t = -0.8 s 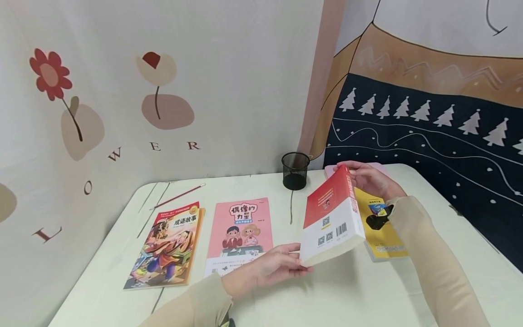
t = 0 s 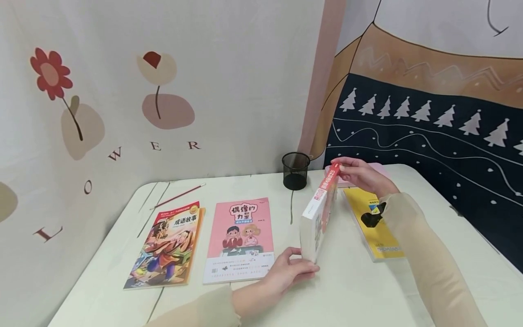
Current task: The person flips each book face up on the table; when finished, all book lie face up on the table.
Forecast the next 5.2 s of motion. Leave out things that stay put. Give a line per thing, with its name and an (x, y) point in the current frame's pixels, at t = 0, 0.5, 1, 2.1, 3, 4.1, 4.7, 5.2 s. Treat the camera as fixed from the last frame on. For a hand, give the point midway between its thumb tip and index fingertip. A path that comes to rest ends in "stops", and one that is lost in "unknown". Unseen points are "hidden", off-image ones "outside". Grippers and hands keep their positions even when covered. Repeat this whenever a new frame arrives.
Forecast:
red and white book: (320, 213) (314, 215) (312, 219) (314, 229) stops
left hand: (303, 259) (304, 259) (308, 264) (326, 282) (307, 262) (275, 250) (280, 260) (283, 264)
right hand: (328, 165) (318, 164) (308, 168) (288, 190) (305, 186) (327, 203) (322, 203) (319, 201)

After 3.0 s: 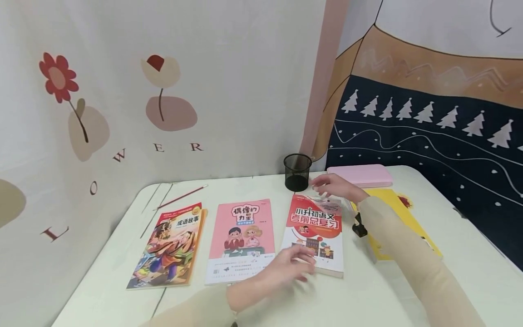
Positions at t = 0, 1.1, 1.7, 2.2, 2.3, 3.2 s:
left hand: (308, 263) (277, 251) (281, 261) (284, 265) (284, 265) (308, 245)
right hand: (306, 187) (329, 204) (324, 204) (321, 202) (321, 202) (352, 189)

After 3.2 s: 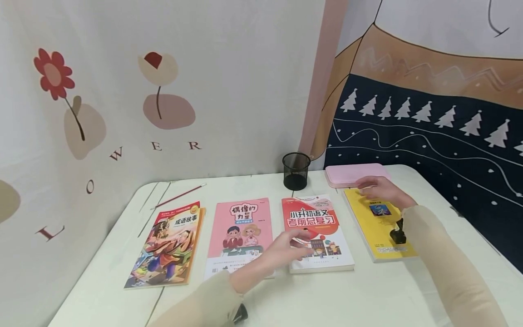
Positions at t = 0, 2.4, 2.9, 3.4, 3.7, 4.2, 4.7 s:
left hand: (307, 244) (380, 262) (382, 266) (382, 266) (381, 264) (373, 255) (375, 253)

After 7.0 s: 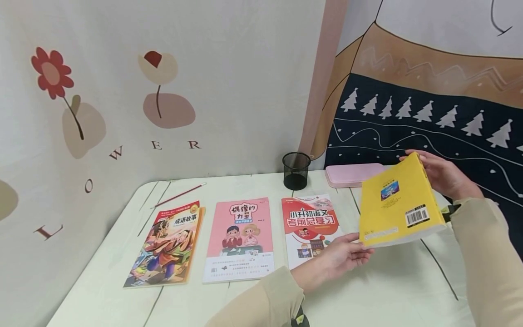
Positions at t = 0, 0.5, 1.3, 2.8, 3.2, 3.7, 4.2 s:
yellow book: (399, 202) (400, 206) (395, 210) (389, 225) (390, 227) (390, 227) hidden
left hand: (363, 241) (373, 251) (384, 257) (395, 271) (394, 273) (373, 243) unknown
right hand: (405, 155) (405, 156) (407, 159) (386, 184) (383, 189) (401, 193) unknown

